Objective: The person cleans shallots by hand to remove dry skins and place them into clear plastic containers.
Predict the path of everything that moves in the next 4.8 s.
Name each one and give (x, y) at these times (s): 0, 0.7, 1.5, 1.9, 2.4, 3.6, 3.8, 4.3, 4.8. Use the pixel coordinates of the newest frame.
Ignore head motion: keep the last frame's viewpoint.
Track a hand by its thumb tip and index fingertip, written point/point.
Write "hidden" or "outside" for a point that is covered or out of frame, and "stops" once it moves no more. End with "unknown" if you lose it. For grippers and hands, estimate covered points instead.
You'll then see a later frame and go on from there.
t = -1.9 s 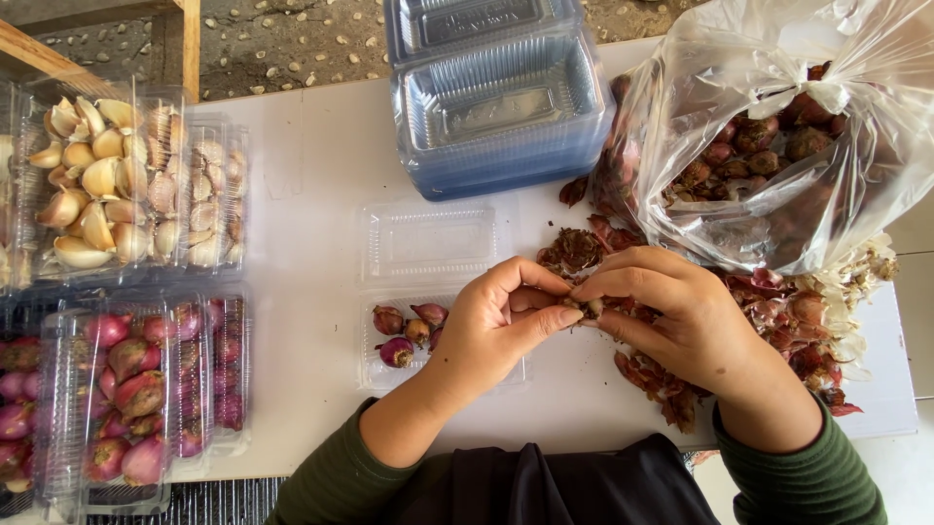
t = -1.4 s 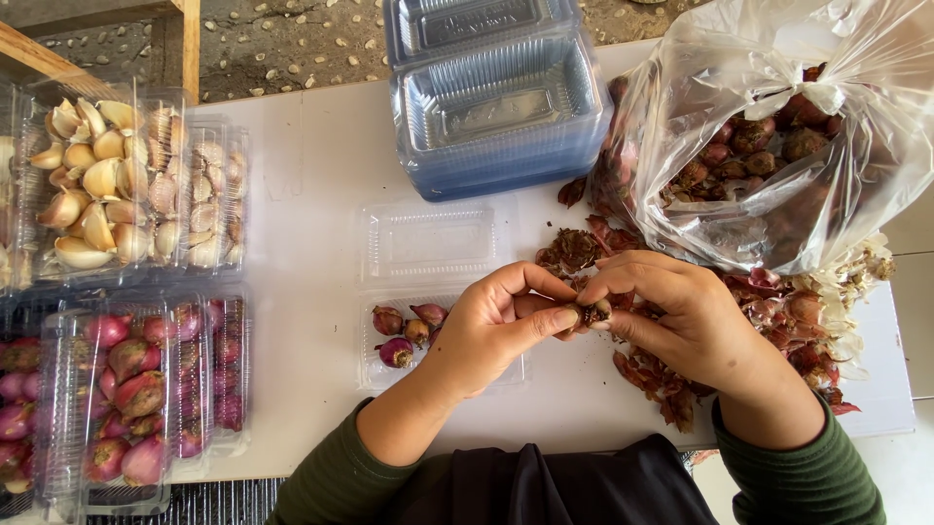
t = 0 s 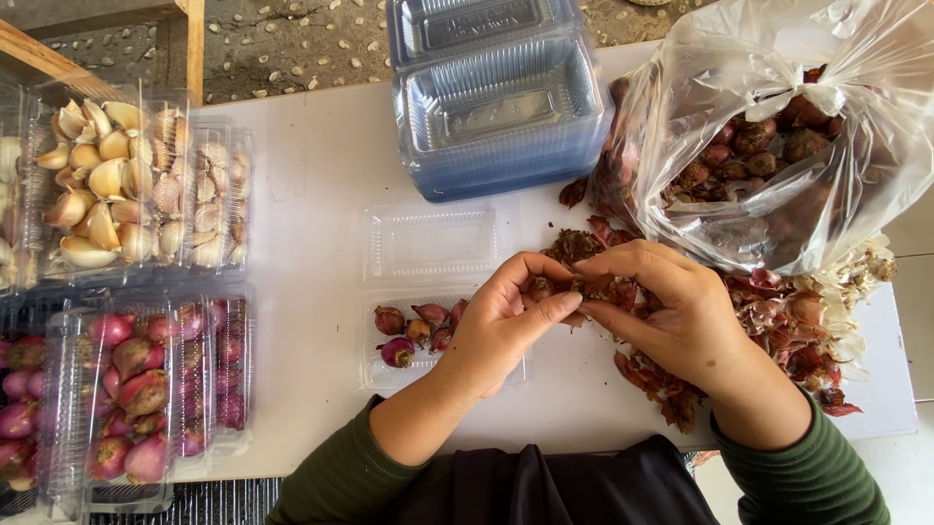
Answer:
small reddish-brown shallot cluster: (552, 289) (553, 294) (545, 290) (539, 295) (546, 300) (541, 282) (539, 284) (555, 292) (492, 288)
left hand: (572, 299)/(570, 281) (572, 301)/(570, 282) (568, 300)/(558, 279) (569, 302)/(562, 280) (573, 308)/(575, 280) (559, 291)/(552, 271) (558, 288)/(551, 273) (566, 292)/(559, 283) (533, 291)/(527, 273)
right hand: (582, 308)/(584, 267) (593, 303)/(595, 277) (598, 291)/(582, 279) (586, 297)/(580, 288) (592, 299)/(592, 291) (621, 251)/(609, 241) (599, 254)/(595, 254) (588, 299)/(602, 269) (610, 264)/(612, 239)

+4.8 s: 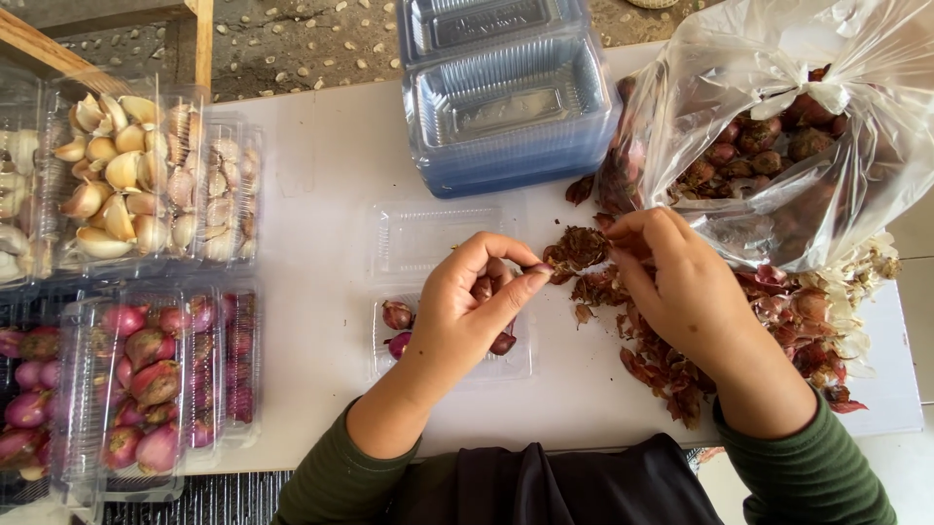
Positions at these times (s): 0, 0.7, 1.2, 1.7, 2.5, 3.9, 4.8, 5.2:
small reddish-brown shallot cluster: (499, 277) (383, 300) (404, 296) (462, 289) (450, 346) hidden hidden hidden
round pink-purple shallot: hidden hidden hidden hidden hidden (699, 188) (582, 265) (579, 264)
left hand: (539, 279)/(533, 262) (433, 296)/(424, 241) (357, 254)/(421, 201) (405, 284)/(458, 219) (437, 269)/(425, 229) (618, 304)/(617, 261) (564, 285)/(578, 257) (581, 285)/(555, 263)
right hand: (615, 255)/(616, 230) (453, 340)/(453, 320) (448, 314)/(460, 282) (487, 291)/(481, 267) (454, 355)/(457, 344) (728, 218)/(710, 173) (593, 283)/(597, 241) (598, 272)/(603, 251)

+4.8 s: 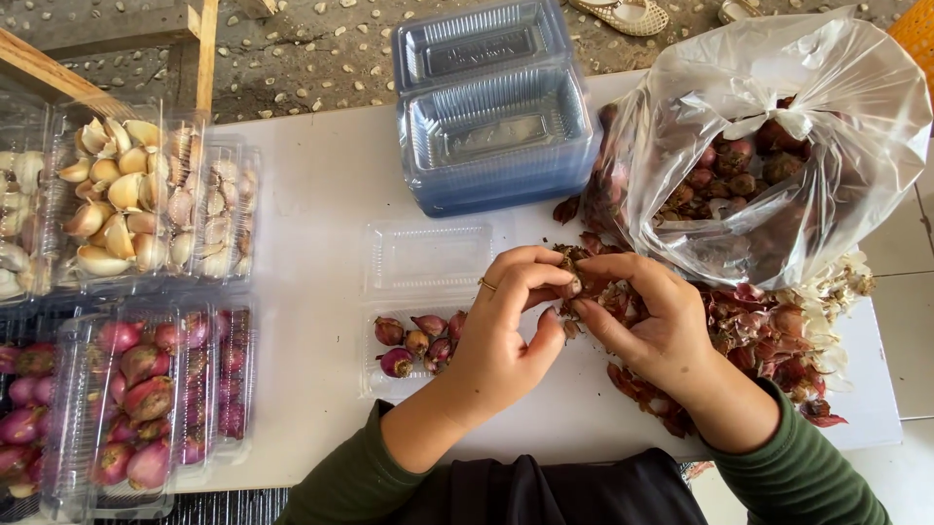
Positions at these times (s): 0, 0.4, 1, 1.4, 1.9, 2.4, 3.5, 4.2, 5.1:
left hand: (553, 306)/(566, 279) (570, 305)/(545, 284) (577, 309)/(554, 253) (578, 309)/(559, 260) (580, 309)/(563, 254) (580, 308)/(563, 268) (561, 292)/(567, 254) (563, 290)/(574, 255) (573, 302)/(579, 268)
right hand: (581, 303)/(585, 263) (587, 293)/(591, 273) (590, 298)/(601, 276) (600, 292)/(593, 279) (606, 273)/(601, 271) (589, 291)/(592, 287) (632, 254)/(639, 242) (594, 292)/(600, 273) (626, 264)/(614, 263)

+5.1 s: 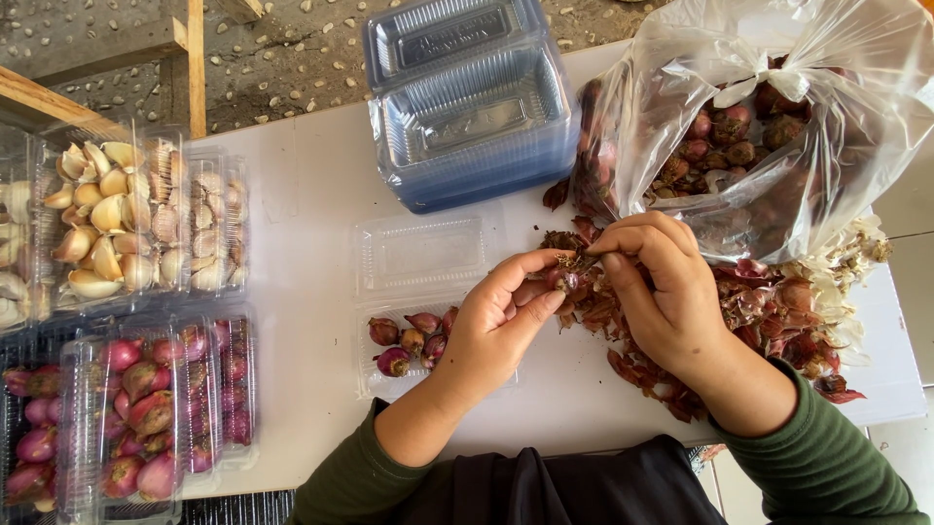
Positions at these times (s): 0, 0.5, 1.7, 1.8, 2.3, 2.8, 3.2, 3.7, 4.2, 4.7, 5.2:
round pink-purple shallot: (565, 277) (563, 283) (559, 284) (563, 285) (568, 286) (574, 291) (561, 277) (568, 286) (564, 286) (501, 277) (417, 325)
left hand: (558, 294)/(563, 258) (565, 299)/(571, 264) (570, 303)/(561, 258) (570, 303)/(565, 261) (560, 303)/(567, 261) (561, 298)/(578, 265) (555, 288)/(562, 251) (565, 297)/(566, 261) (546, 286)/(562, 260) (504, 294)/(505, 260) (423, 339)/(417, 322)
right hand: (610, 251)/(597, 250) (590, 266)/(586, 271) (573, 299)/(584, 267) (577, 286)/(583, 273) (599, 262)/(597, 263) (619, 250)/(617, 249) (592, 277)/(594, 267) (587, 274)/(591, 271) (608, 261)/(599, 252) (597, 251)/(594, 240) (586, 264)/(596, 253)

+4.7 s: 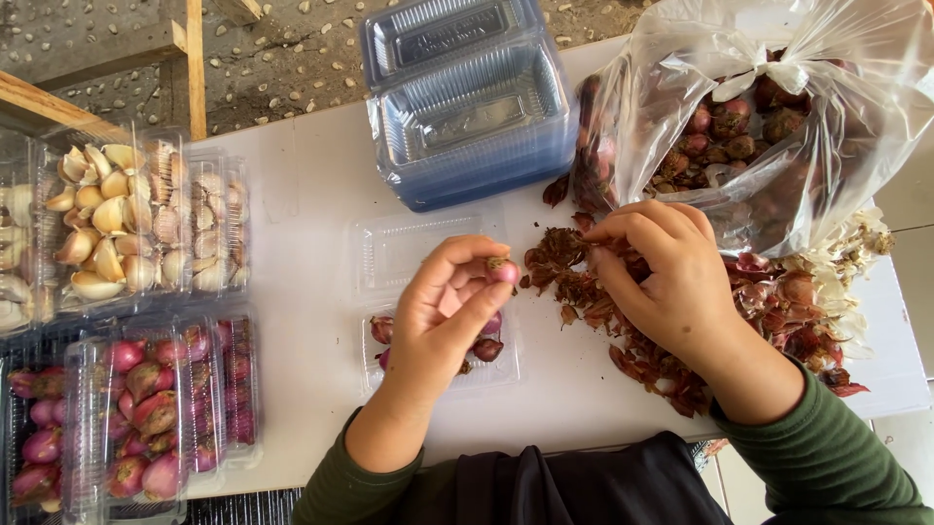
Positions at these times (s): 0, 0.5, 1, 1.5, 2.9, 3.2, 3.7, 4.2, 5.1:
round pink-purple shallot: (502, 271) (418, 320) (414, 339) (413, 361) hidden hidden hidden hidden hidden
small golden-brown shallot: hidden hidden hidden hidden hidden hidden hidden (659, 187) (514, 295)
left hand: (504, 289)/(506, 254) (424, 334)/(418, 317) (402, 349)/(411, 329) (411, 374)/(414, 360) (434, 371)/(427, 357) (471, 353)/(467, 341) (544, 337)/(547, 324) (506, 317)/(514, 313) (520, 312)/(507, 277)
right hand: (598, 245)/(594, 234) (587, 258)/(597, 247) (630, 268)/(596, 253) (593, 284)/(602, 254) (591, 270)/(587, 259) (707, 221)/(704, 184) (655, 163)/(698, 171) (683, 184)/(663, 180) (523, 288)/(529, 281)

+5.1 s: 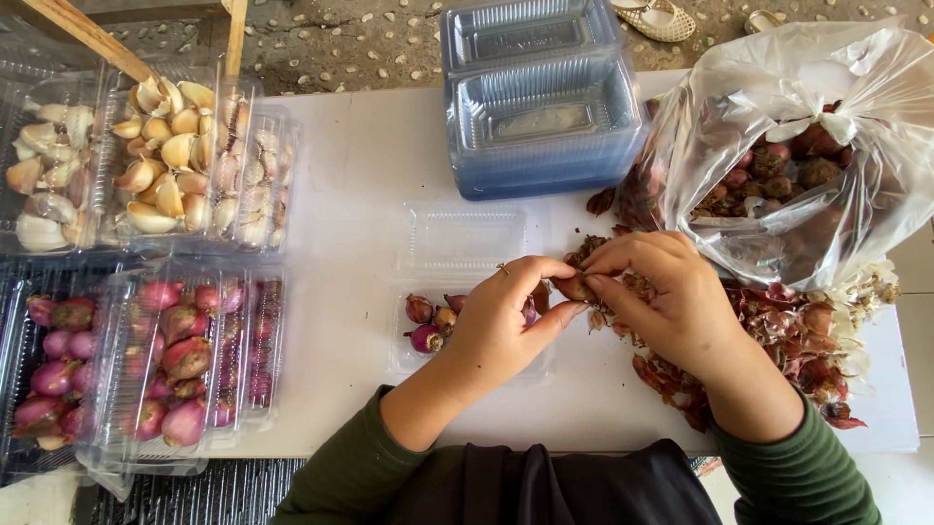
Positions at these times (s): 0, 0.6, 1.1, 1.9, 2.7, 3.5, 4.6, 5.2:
small golden-brown shallot: (575, 287) (569, 276) (566, 277) (447, 349) hidden hidden hidden hidden
left hand: (579, 305)/(573, 269) (575, 294)/(562, 266) (547, 271)/(562, 290) (463, 353)/(462, 340) (455, 362)/(448, 346) (453, 360)/(455, 347) (400, 320)/(414, 306) (557, 306)/(571, 297)
right hand: (584, 282)/(590, 276) (635, 256)/(633, 250) (650, 257)/(636, 240) (522, 351)/(516, 324) (478, 353)/(480, 340) (494, 345)/(496, 335) (616, 299)/(611, 278) (803, 190)/(774, 181)

